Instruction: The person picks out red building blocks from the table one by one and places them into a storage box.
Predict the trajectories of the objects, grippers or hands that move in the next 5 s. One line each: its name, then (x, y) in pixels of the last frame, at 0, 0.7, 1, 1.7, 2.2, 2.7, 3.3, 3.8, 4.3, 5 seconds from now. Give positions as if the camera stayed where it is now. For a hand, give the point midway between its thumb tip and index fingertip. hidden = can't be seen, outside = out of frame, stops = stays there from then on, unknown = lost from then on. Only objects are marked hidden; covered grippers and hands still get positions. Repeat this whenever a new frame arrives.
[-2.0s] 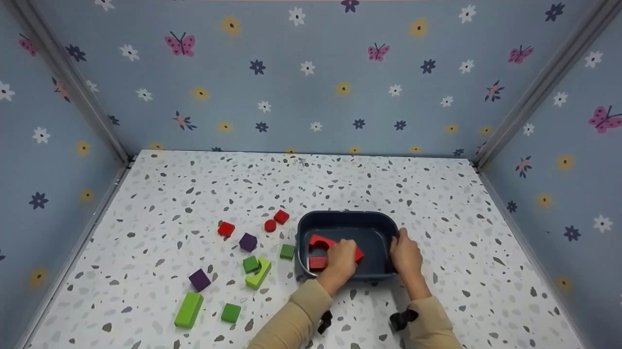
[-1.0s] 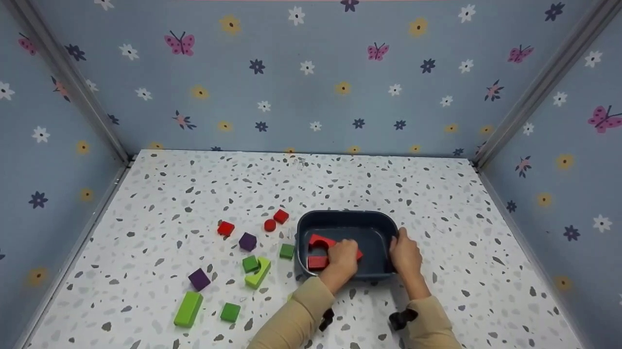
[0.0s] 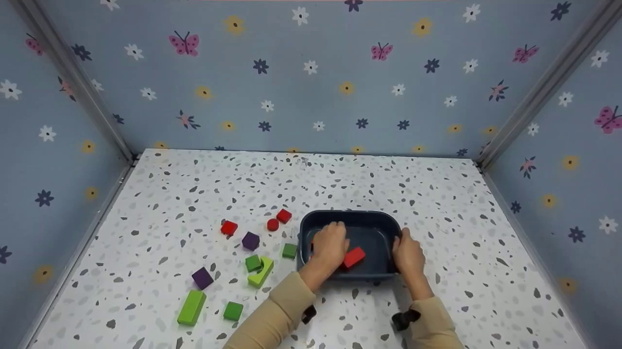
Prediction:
left hand: (338, 231) (306, 210) (292, 205) (281, 210) (275, 214) (275, 217) (272, 217) (272, 219) (272, 218) (281, 216)

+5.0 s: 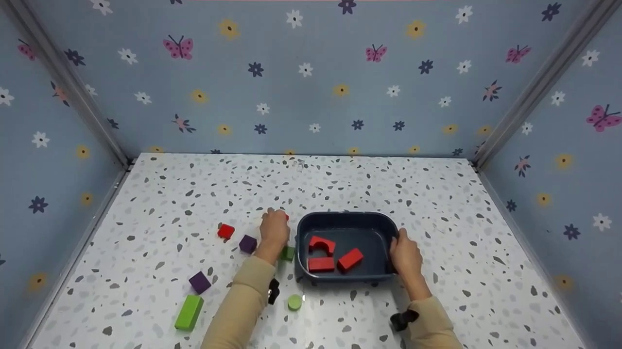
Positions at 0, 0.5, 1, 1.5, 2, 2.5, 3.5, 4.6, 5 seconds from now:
left hand: (278, 219) (286, 213) (303, 215) (318, 217) (327, 219) (332, 224) (331, 232) (330, 233) (328, 225)

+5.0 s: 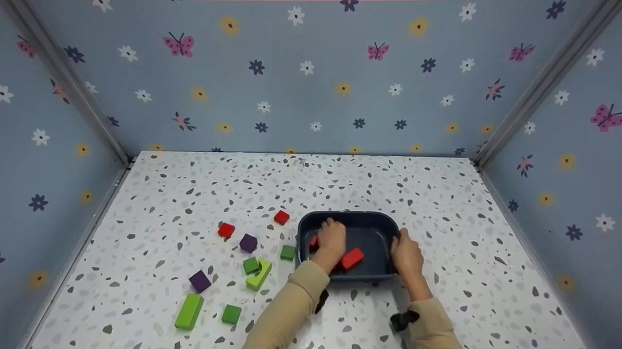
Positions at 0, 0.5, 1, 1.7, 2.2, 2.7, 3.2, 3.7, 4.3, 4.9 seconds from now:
left hand: (329, 224) (331, 223) (322, 215) (295, 201) (283, 200) (282, 206) (279, 214) stops

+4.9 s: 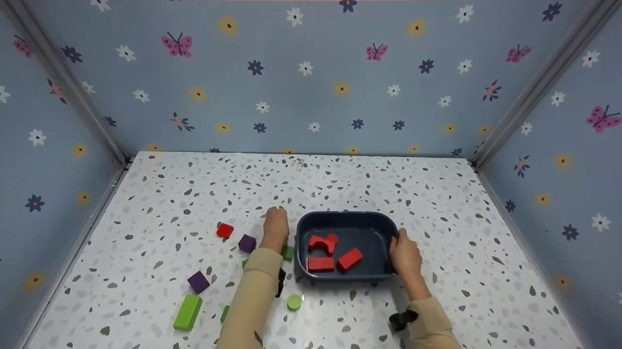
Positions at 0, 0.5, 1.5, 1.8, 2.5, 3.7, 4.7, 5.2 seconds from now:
small red cube block: hidden hidden hidden (319, 218) (340, 232) hidden hidden hidden
left hand: (275, 214) (281, 209) (298, 213) (310, 217) (331, 225) (342, 236) stops

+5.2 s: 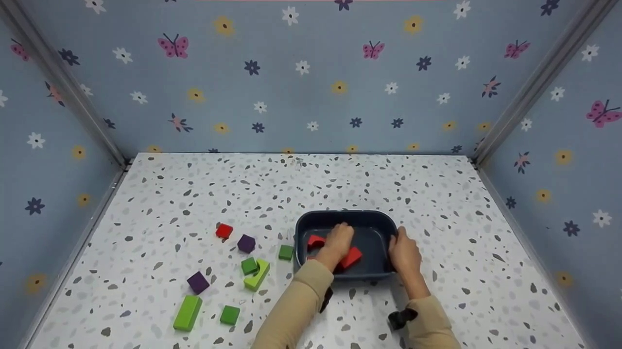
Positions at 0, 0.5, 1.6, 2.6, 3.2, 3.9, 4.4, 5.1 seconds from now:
left hand: (340, 237) (342, 234) (327, 215) (274, 211) (246, 211) (222, 220) (220, 223) (218, 226)

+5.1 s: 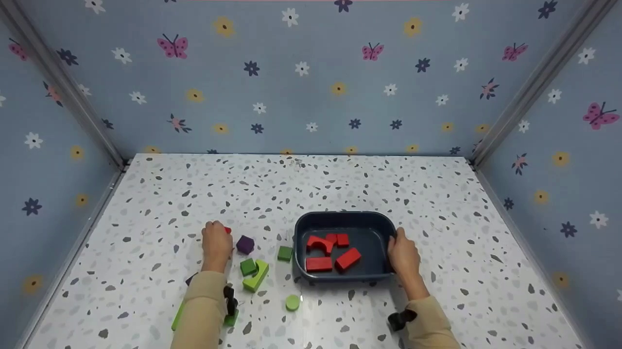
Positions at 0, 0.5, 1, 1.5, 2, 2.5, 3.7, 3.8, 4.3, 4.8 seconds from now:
red cube block: (226, 231) (232, 229) (245, 226) (261, 227) (284, 233) (308, 243) (365, 248) (367, 248) (371, 247) (372, 251)
left hand: (217, 227) (227, 226) (240, 220) (255, 221) (279, 226) (304, 236) (358, 242) (360, 243) stops

